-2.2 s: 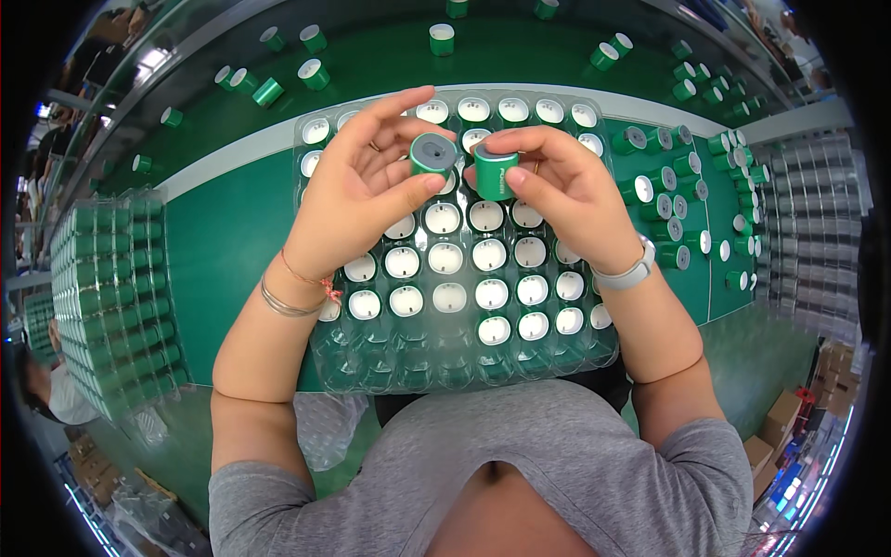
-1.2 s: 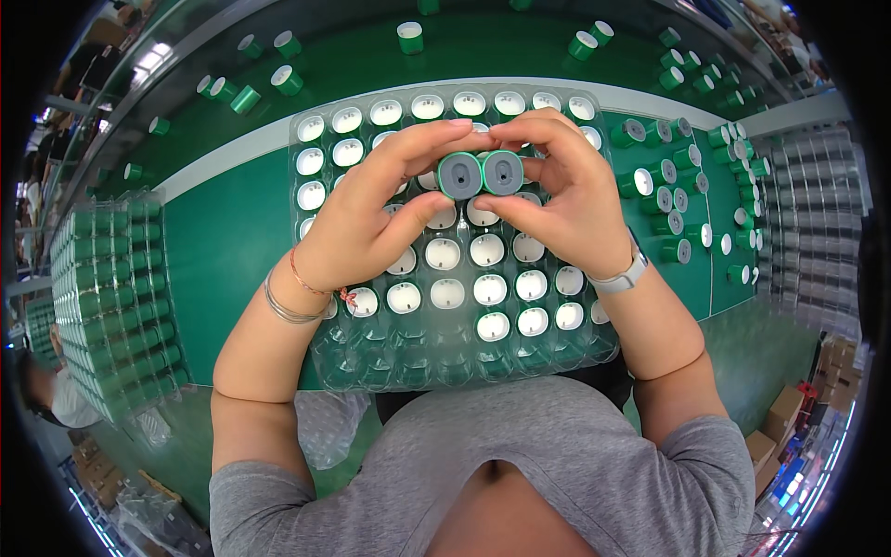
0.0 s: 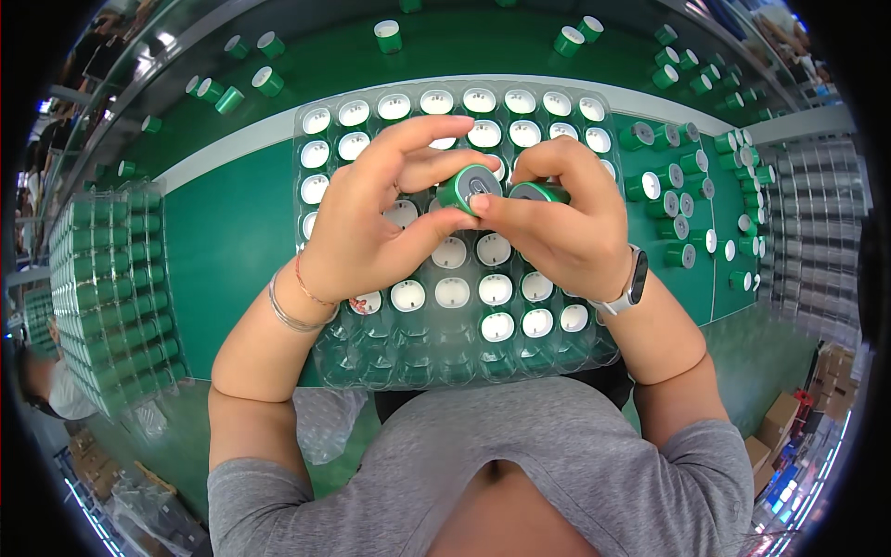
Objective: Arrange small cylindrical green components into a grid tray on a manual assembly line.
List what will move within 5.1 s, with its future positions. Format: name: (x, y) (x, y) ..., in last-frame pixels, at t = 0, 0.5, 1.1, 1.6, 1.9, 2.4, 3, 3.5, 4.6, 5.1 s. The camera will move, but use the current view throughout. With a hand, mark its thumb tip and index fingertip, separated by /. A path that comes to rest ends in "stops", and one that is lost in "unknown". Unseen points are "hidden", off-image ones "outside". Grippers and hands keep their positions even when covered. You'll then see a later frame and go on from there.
green cylinder with white and grey ends: (471, 189) (473, 190) (440, 152) (439, 138) (445, 144) (455, 181) (411, 328) (400, 332) (419, 332) (419, 332)
green cylinder with white and grey ends: (537, 198) (563, 211) (557, 185) (478, 317) (466, 330) stops
green cylinder with white and grey ends: hidden hidden hidden hidden hidden hidden hidden hidden (647, 18) (473, 173)
left hand: (466, 219)/(461, 123) (465, 222)/(442, 103) (449, 179)/(422, 77) (451, 163)/(433, 87) (461, 170)/(444, 90) (457, 207)/(448, 102) (375, 91)/(413, 70) (362, 104)/(395, 81) (411, 129)/(412, 88) (467, 216)/(481, 140)
right hand: (494, 222)/(478, 201) (502, 226)/(519, 216) (505, 226)/(550, 170) (483, 343)/(462, 310) (476, 347)/(449, 327) (470, 227)/(483, 157) (420, 343)/(404, 314) (416, 360)/(396, 311) (634, 19)/(644, 8) (484, 190)/(469, 141)

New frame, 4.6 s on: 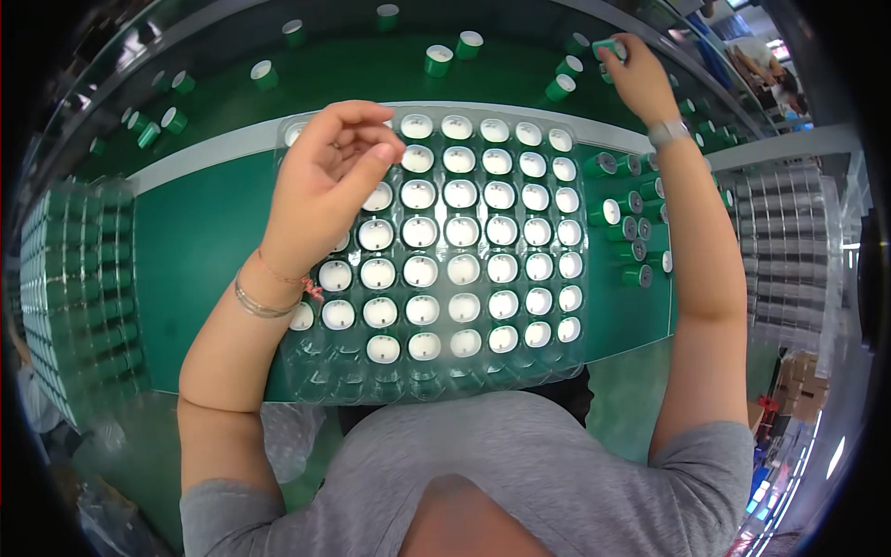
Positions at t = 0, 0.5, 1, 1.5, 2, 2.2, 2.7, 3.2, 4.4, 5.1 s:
green cylinder with white and grey ends: (608, 50) (440, 196) (424, 182) (434, 186) (435, 183) (436, 183) (438, 183) (444, 190) (453, 194) (420, 200)
green cylinder with white and grey ends: hidden (465, 240) (489, 185) (487, 187) (493, 178) (487, 183) (491, 185) (488, 192) (489, 196) (459, 199)
left hand: (384, 153)/(388, 115) (434, 236)/(449, 166) (421, 211)/(431, 155) stops
right hand: (596, 51)/(607, 40) (451, 213)/(438, 167) (480, 211)/(482, 162) (486, 200)/(485, 159) (490, 209)/(504, 168) (484, 211)/(501, 159) (486, 209)/(493, 165) (488, 188)/(481, 179) (493, 220)/(476, 169) (469, 226)/(445, 172)

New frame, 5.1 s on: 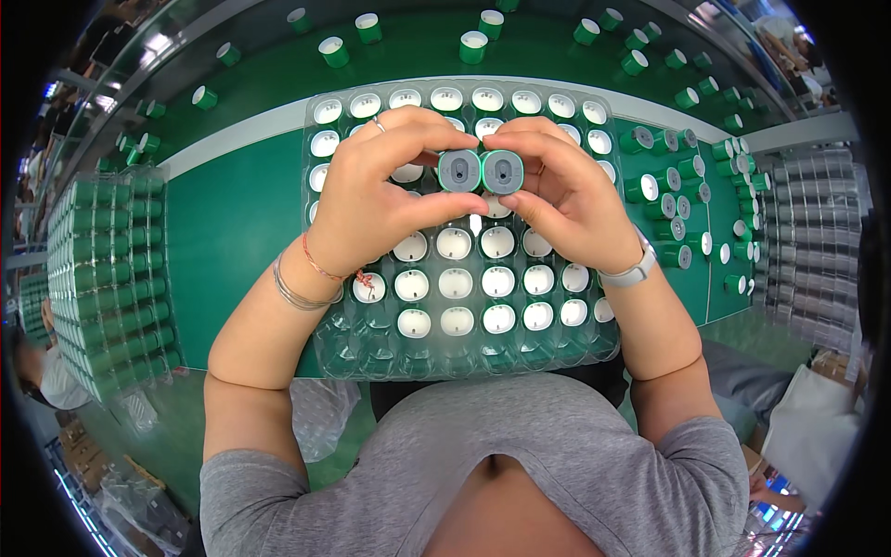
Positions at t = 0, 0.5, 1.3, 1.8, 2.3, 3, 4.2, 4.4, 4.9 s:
green cylinder with white and grey ends: (459, 171) (456, 163) (439, 107) (447, 119) (351, 322) (340, 325) stops
green cylinder with white and grey ends: (501, 171) (519, 168) (375, 321) stops
green cylinder with white and grey ends: hidden hidden hidden hidden hidden hidden (488, 159) (470, 140) (463, 131)
green cylinder with white and grey ends: hidden hidden hidden hidden hidden hidden (510, 204) (520, 194) (534, 128)
left hand: (479, 209)/(470, 145) (469, 161)/(464, 131) (426, 84)/(440, 85) (419, 92)/(451, 98) (352, 53)/(390, 67) (347, 73)/(377, 80) (477, 192)/(476, 117) (459, 163)/(462, 111) (459, 153)/(474, 101)
right hand: (512, 200)/(486, 143) (529, 176)/(502, 129) (387, 346)/(385, 312) (455, 152)/(472, 92) (369, 337)/(351, 306) (559, 77)/(570, 42) (492, 189)/(479, 129) (504, 180)/(499, 117) (538, 147)/(523, 100)

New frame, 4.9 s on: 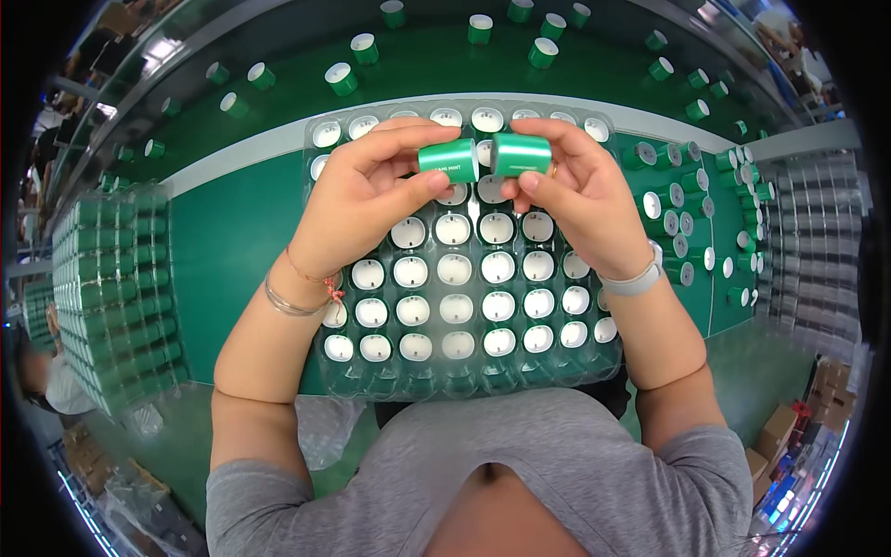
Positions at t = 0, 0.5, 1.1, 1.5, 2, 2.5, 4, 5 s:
green cylinder with white and grey ends: (448, 162) (462, 167) (459, 169) (464, 173) (423, 166) (459, 174) (459, 190) (450, 223)
green cylinder with white and grey ends: (521, 155) (511, 161) (513, 174) (516, 176) (526, 167) (533, 176) (501, 195) (486, 220)
left hand: (445, 184)/(459, 130) (447, 190)/(461, 140) (451, 198)/(452, 124) (453, 201)/(460, 135) (438, 178)/(451, 129) (456, 178)/(479, 124) (472, 220)/(468, 164) (468, 177)/(471, 187)
right hand: (524, 175)/(510, 126) (517, 179)/(505, 136) (508, 202)/(505, 139) (511, 203)/(504, 148) (550, 159)/(514, 132) (515, 210)/(515, 147) (506, 224)/(491, 164) (490, 180)/(479, 193)

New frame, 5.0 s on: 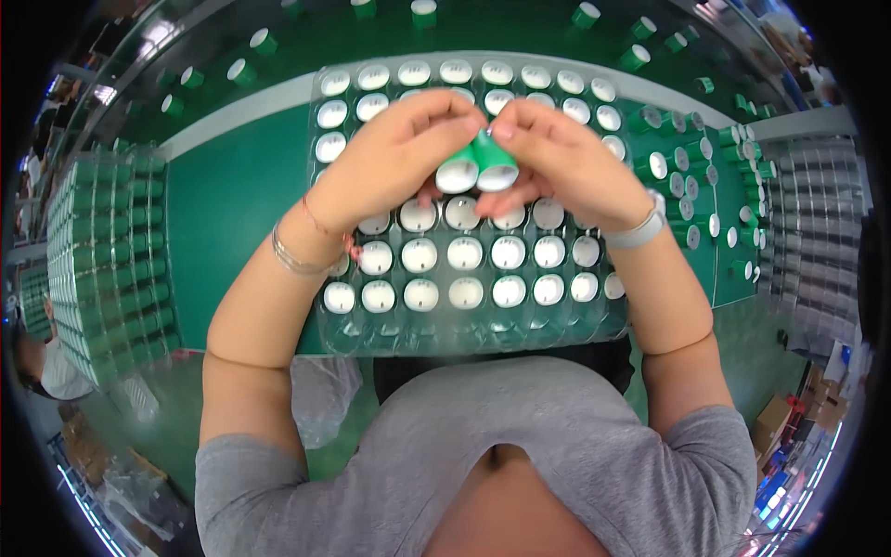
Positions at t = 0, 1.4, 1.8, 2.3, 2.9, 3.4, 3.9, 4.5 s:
green cylinder with white and grey ends: (458, 166) (452, 97) (388, 326) stops
green cylinder with white and grey ends: (494, 163) (350, 329) stops
green cylinder with white and grey ends: hidden hidden hidden hidden (636, 28) outside (459, 100) (457, 98)
green cylinder with white and grey ends: hidden hidden hidden hidden hidden hidden (523, 118) (512, 92)
left hand: (477, 117)/(479, 132) (421, 63)/(455, 78) (394, 42)/(427, 52) (399, 63)/(422, 73) (423, 102)/(435, 97) (437, 109)/(442, 92) (459, 133)/(459, 77) (453, 107)/(452, 70)
right hand: (499, 121)/(487, 137) (441, 130)/(461, 65) (395, 343)/(387, 308) (530, 84)/(535, 53) (645, 40)/(653, 21) outside (509, 91)/(500, 75) (534, 75)/(497, 60)

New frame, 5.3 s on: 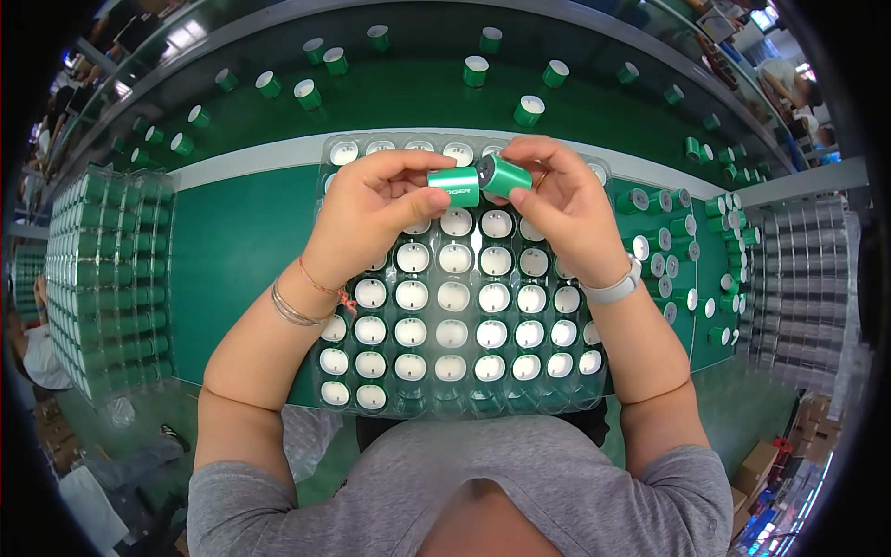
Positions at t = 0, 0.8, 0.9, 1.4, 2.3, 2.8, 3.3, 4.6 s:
green cylinder with white and grey ends: (454, 188) (458, 187) (459, 187) (449, 195) (469, 192) (475, 198) (478, 199) (462, 226)
green cylinder with white and grey ends: (504, 177) (505, 188) (506, 188) (497, 201) (515, 185) (512, 197) (515, 196) (505, 229)
left hand: (447, 199)/(452, 164) (448, 180)/(458, 163) (450, 176)/(459, 166) (445, 159)/(450, 183) (469, 223)/(486, 166) (467, 223)/(486, 176) (469, 224)/(489, 175) (497, 249)/(477, 240)
right hand: (512, 193)/(499, 156) (509, 211)/(499, 157) (510, 210)/(502, 159) (506, 209)/(490, 177) (503, 217)/(505, 160) (495, 229)/(514, 175) (498, 229)/(516, 176) (497, 250)/(512, 209)

